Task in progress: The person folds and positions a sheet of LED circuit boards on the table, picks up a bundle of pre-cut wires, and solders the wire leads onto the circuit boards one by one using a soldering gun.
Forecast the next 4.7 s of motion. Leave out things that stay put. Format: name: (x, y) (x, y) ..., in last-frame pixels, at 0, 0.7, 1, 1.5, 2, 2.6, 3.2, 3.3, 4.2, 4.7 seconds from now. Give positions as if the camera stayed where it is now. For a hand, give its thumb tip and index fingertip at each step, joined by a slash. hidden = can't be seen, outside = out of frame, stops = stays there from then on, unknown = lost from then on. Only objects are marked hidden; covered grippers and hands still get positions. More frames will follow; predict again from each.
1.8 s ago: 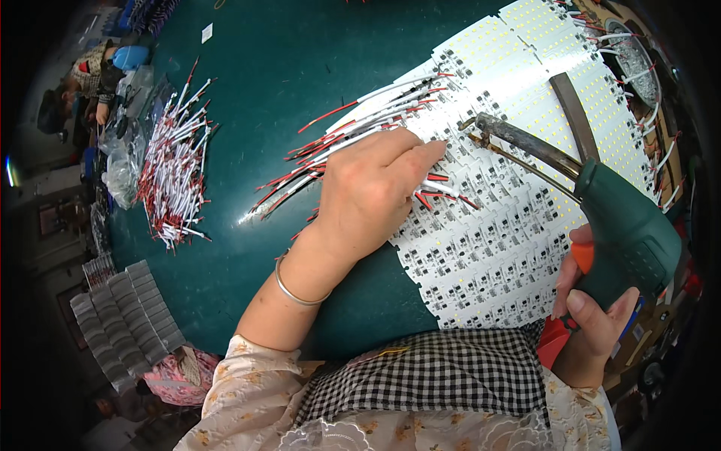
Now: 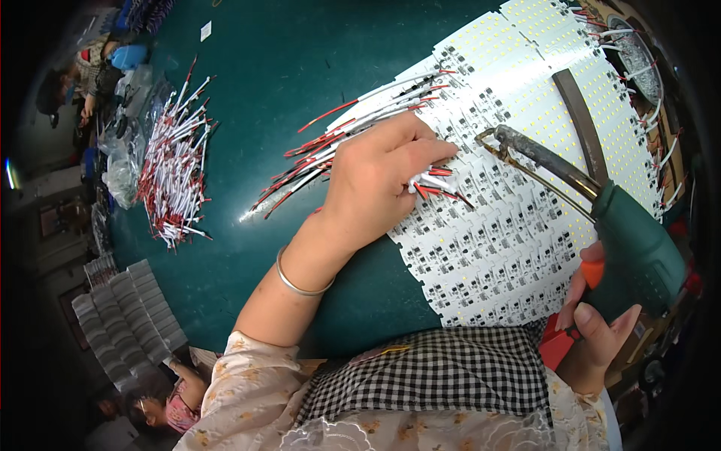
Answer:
green soldering gun: (626, 235) (613, 241) (646, 227) (661, 218) (652, 203) (622, 205) (612, 200) (625, 200) (625, 233) (625, 236)
bundle of white wires with red and black leads: (424, 183) (428, 193) (438, 197) (453, 166) (458, 160) (449, 165) (451, 165) (453, 165) (456, 173) (456, 177)
left hand: (410, 170)/(448, 147) (409, 172)/(444, 152) (417, 178)/(457, 153) (419, 159)/(471, 109) (435, 152)/(463, 122) (424, 156)/(456, 125) (421, 152)/(454, 125) (427, 148)/(454, 126) (436, 161)/(469, 136) (434, 161)/(466, 137)
right hand: (580, 306)/(598, 238) (563, 303)/(579, 256) (598, 302)/(609, 234) (621, 298)/(624, 229) (609, 286)/(612, 219) (580, 285)/(592, 220) (576, 273)/(588, 225) (584, 275)/(594, 217) (575, 307)/(592, 246) (576, 297)/(593, 243)

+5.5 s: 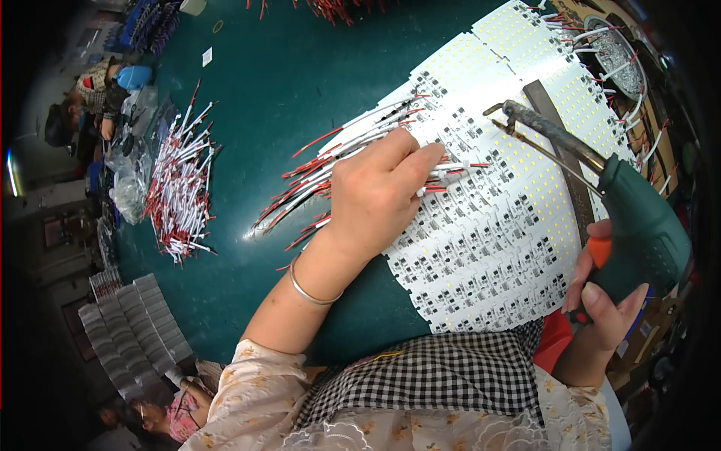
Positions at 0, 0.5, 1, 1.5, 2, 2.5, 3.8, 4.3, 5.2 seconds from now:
green soldering gun: (635, 207) (625, 190) (606, 182) (604, 176) (583, 181) (608, 173) (599, 221) (675, 217) (637, 190)
bundle of white wires with red and black leads: (434, 177) (433, 165) (425, 166) (425, 163) (420, 163) (410, 163) (430, 178) (426, 159) (438, 143)
left hand: (409, 169)/(438, 145) (406, 161)/(433, 135) (410, 165)/(426, 134) (403, 160)/(425, 132) (396, 156)/(420, 133) (385, 161)/(407, 135) (412, 166)/(434, 147) (403, 161)/(435, 130) (408, 143)/(440, 119)
right hand: (586, 289)/(596, 222) (581, 275)/(594, 208) (566, 274)/(581, 206) (565, 266)/(579, 198) (550, 271)/(560, 211) (560, 267)/(571, 199) (551, 293)/(567, 237) (620, 300)/(640, 226) (588, 276)/(607, 201)

